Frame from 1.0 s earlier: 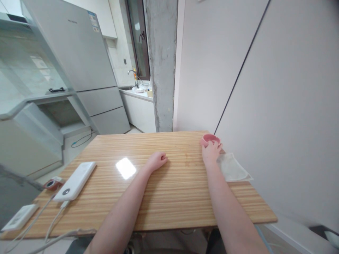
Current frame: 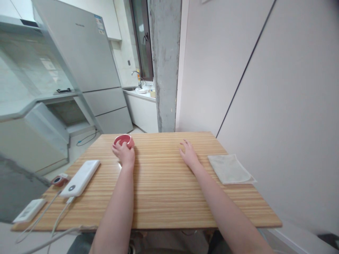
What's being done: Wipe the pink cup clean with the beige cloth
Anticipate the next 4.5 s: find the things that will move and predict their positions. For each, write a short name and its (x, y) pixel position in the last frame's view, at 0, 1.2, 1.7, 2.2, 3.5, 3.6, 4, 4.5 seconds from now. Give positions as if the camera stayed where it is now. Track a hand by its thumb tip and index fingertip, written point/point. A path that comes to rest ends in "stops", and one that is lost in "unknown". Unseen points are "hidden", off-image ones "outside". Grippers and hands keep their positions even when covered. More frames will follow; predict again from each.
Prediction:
pink faceted cup: (123, 143) (119, 148) stops
beige cloth: (230, 169) (174, 165) (144, 169) (113, 174) stops
left hand: (132, 146)/(129, 144) (170, 157)/(169, 148) unknown
right hand: (181, 149)/(180, 144) (173, 149)/(172, 145) (177, 149)/(175, 146) (176, 147)/(174, 144) (174, 153)/(170, 149) (174, 153)/(170, 149) (174, 153)/(170, 149) (171, 149)/(171, 145)

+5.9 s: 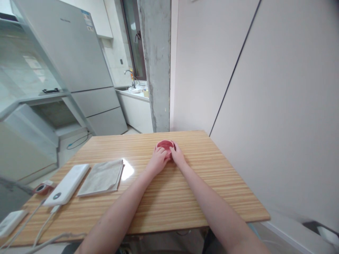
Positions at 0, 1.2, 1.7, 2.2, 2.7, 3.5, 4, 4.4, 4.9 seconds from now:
pink faceted cup: (165, 149) (166, 152) (165, 150) (165, 150) (161, 151) (166, 149) (157, 146) (160, 141) (157, 141)
beige cloth: (102, 178) (128, 179) (166, 167) (167, 156) (167, 148) (169, 149) (165, 151) (168, 147) (166, 148)
left hand: (169, 158)/(168, 158) (125, 169)/(122, 163) (167, 155)/(168, 155) (156, 143)/(156, 141) (161, 149)/(161, 146) (163, 145)/(161, 142) (159, 147)/(156, 138) (162, 146)/(152, 136) (160, 145)/(150, 137)

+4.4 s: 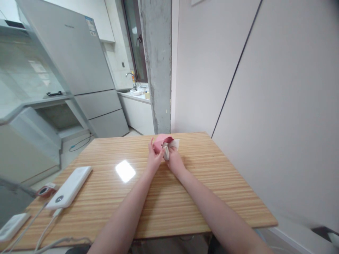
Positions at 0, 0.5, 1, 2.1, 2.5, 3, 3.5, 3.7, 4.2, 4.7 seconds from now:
left hand: (164, 148)/(153, 138) (162, 148)/(152, 139) (162, 148)/(151, 138) (162, 147)/(155, 141) (164, 148)/(152, 140) (164, 148)/(153, 139) (163, 147)/(155, 140) (162, 147)/(157, 142) (163, 147)/(158, 144) (162, 147)/(154, 140)

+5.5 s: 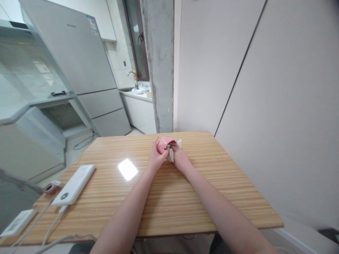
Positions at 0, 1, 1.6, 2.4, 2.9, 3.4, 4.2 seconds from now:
left hand: (168, 149)/(159, 138) (162, 145)/(156, 138) stops

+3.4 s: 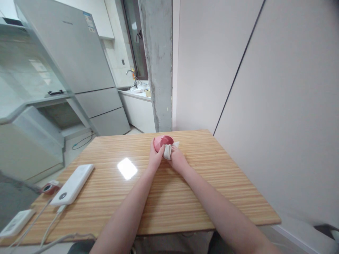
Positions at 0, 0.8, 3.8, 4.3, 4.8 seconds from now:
left hand: (164, 145)/(154, 138) (164, 145)/(153, 136) (158, 140)/(159, 141) (161, 141)/(162, 143) (164, 142)/(165, 141)
right hand: (167, 157)/(162, 153) (166, 157)/(163, 155) (167, 154)/(166, 146) (169, 152)/(170, 143) (169, 152)/(170, 145)

